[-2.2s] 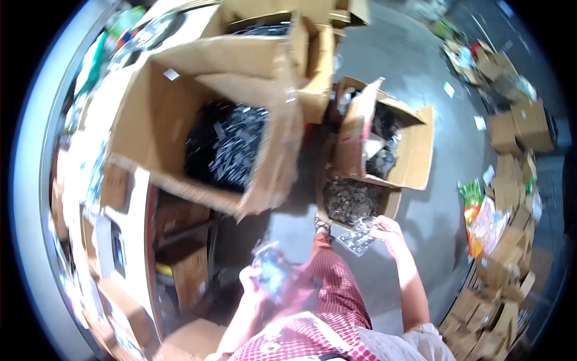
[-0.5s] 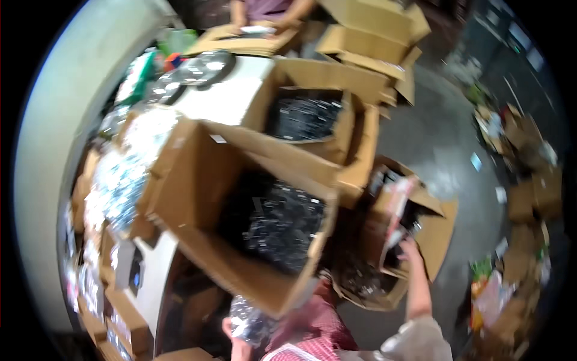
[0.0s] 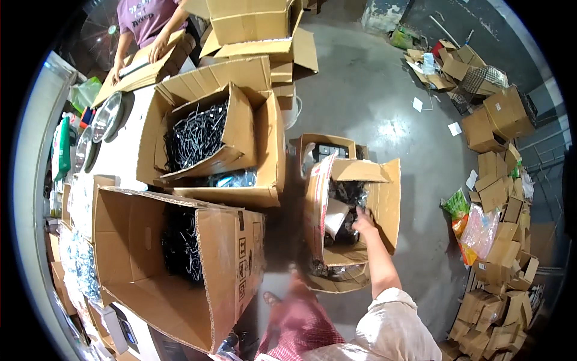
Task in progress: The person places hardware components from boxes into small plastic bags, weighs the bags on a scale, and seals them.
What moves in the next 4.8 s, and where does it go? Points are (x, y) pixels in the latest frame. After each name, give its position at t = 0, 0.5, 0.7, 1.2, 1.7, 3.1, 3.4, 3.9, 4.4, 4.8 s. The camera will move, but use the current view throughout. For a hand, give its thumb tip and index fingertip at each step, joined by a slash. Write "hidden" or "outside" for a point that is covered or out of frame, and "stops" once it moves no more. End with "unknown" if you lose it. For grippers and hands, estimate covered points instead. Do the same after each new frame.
bunch of clear bags of dark hardware: (231, 347) (219, 342) (209, 346) (180, 357) outside (75, 156) (89, 150) (99, 131) (111, 121) (111, 121)
clear bag of black hardware: (350, 226) (361, 225) (367, 234) (161, 339) (106, 339) (84, 147) (91, 153) (105, 117) (111, 113) (107, 109)
left hand: (206, 338)/(215, 327) (201, 346)/(206, 331) (194, 355)/(197, 339) outside/(166, 351) outside/(142, 359) (61, 150)/(67, 144) (71, 153)/(82, 142) (84, 130)/(90, 127) (84, 131)/(91, 126) (60, 190)/(64, 186)
right hand: (357, 223)/(359, 205) (373, 233)/(373, 225) (374, 249)/(365, 231) (160, 346)/(145, 305) (99, 341)/(98, 327) (78, 141)/(81, 152) (86, 148)/(87, 155) (108, 114)/(108, 122) (113, 108)/(113, 114) (103, 106)/(105, 109)

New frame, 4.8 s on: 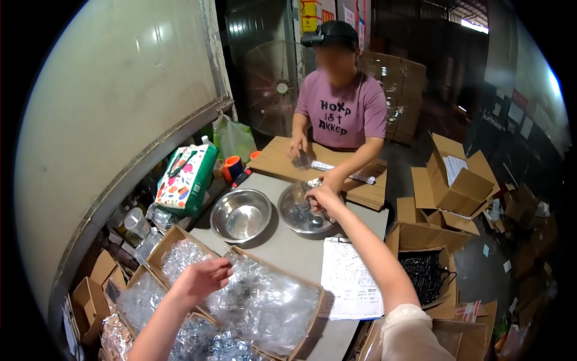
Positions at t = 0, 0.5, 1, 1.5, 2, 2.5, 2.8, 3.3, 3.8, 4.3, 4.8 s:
left hand: (217, 263)/(226, 261) outside unknown
right hand: (307, 192)/(309, 198) (290, 272)/(282, 264) outside outside outside outside outside outside outside outside outside

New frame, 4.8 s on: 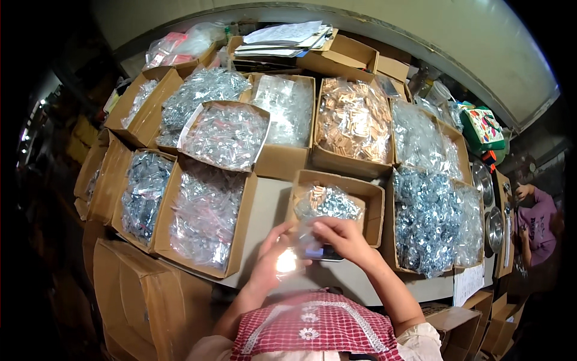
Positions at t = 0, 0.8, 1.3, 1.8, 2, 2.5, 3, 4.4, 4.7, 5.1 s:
small clear bag of fittings: (287, 260) (292, 245) (307, 255) (307, 258) (308, 257) (309, 254) hidden (300, 262) (290, 266) (290, 261)
small zip bag of screws: hidden (329, 220) (335, 242) (335, 246) (333, 248) (330, 249) (321, 247) (309, 258) (293, 270) (294, 265)
left hand: (284, 235)/(293, 227) (307, 231)/(305, 211) (331, 242)/(331, 217) (331, 243)/(330, 222) (331, 240)/(331, 222) (331, 246)/(330, 225) (327, 240)/(324, 226) (290, 235)/(306, 236) (297, 250)/(294, 243) (296, 247)/(296, 239)
right hand: (318, 225)/(314, 226) (341, 213)/(342, 216) (350, 228)/(332, 223) (350, 234)/(330, 226) (348, 236)/(329, 230) (350, 237)/(335, 235) (341, 236)/(338, 242) (328, 249)/(324, 250) (342, 211)/(350, 198) (355, 201)/(352, 203)

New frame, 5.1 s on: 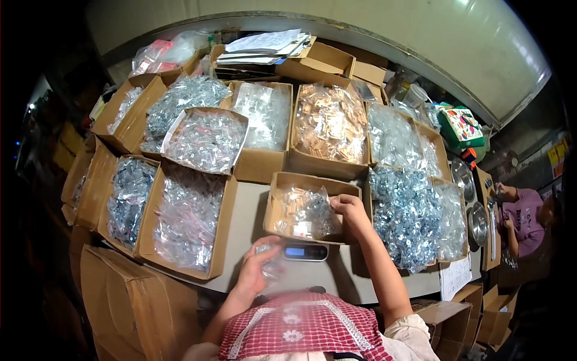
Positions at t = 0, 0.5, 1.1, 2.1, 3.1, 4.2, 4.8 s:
small zip bag of screws: (274, 265) (277, 261) (276, 260) (277, 271) (265, 264) (259, 259) (257, 259)
small bag of bluish metal fittings: (318, 208) (321, 205) (270, 249) (272, 265) (259, 260) (254, 258) (252, 259)
small bag of wooden dowels: (292, 200) (292, 200) (292, 200) (292, 200) (292, 200) (292, 200) (310, 199)
left hand: (275, 248)/(275, 240) (276, 243)/(277, 232) (268, 240)/(281, 240) (272, 263)/(276, 249) (258, 256)/(265, 250) (251, 249)/(260, 246) (250, 251)/(261, 250)
right hand: (331, 202)/(329, 204) (337, 192)/(332, 196) (308, 221)/(304, 214) (332, 213)/(333, 204) (320, 216)/(318, 203) (306, 225)/(303, 216) (320, 228)/(305, 215)

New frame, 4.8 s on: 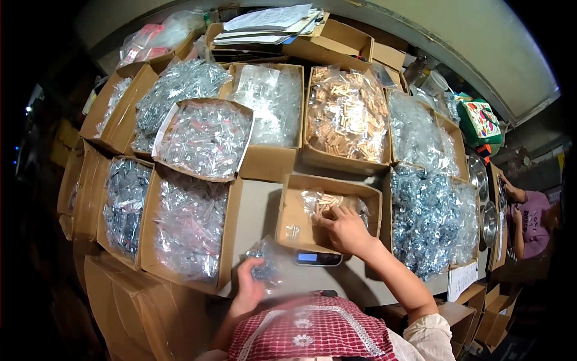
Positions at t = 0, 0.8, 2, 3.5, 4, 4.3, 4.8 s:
small cardboard tray: (328, 214) (328, 214) (328, 214) (328, 214) (327, 212) (334, 228) (507, 219)
small zip bag of screws: (267, 266) (261, 266) (315, 225) hidden hidden hidden hidden
small bag of bluish metal fittings: (261, 264) (258, 263) (304, 215) (322, 219) hidden hidden hidden
small bag of wooden dowels: (325, 206) (342, 226) (349, 217) hidden hidden hidden hidden
left hand: (259, 259)/(270, 256) (255, 258)/(265, 255) (319, 230)/(318, 204) unknown
right hand: (334, 232)/(318, 218) (343, 224)/(342, 213) (391, 236)/(384, 231) (373, 251)/(368, 242) (376, 234)/(363, 231) (379, 266)/(367, 248) (516, 273)/(502, 248)

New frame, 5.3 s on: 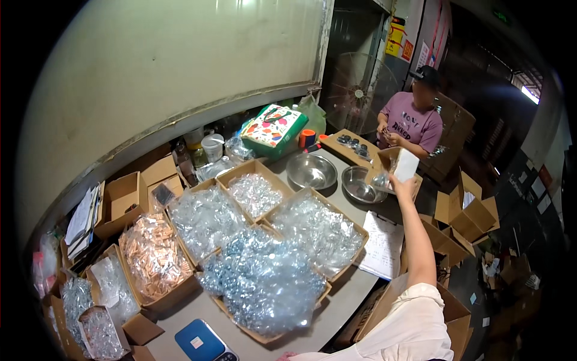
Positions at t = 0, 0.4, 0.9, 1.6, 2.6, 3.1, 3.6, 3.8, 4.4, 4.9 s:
small cardboard tray: (395, 171) (368, 171) (404, 166) (190, 358) (193, 334) (197, 335) stops
small clear bag of silver pins: hidden hidden hidden hidden hidden hidden hidden hidden (60, 299) (88, 297)
right hand: (389, 177)/(410, 176) (373, 187)/(379, 162) (409, 175)/(426, 177) (225, 335)/(225, 317) (226, 320)/(226, 315) (261, 317)/(258, 312) (271, 348)/(274, 338) (275, 351)/(276, 339) (270, 360)/(272, 346) outside/(266, 350)

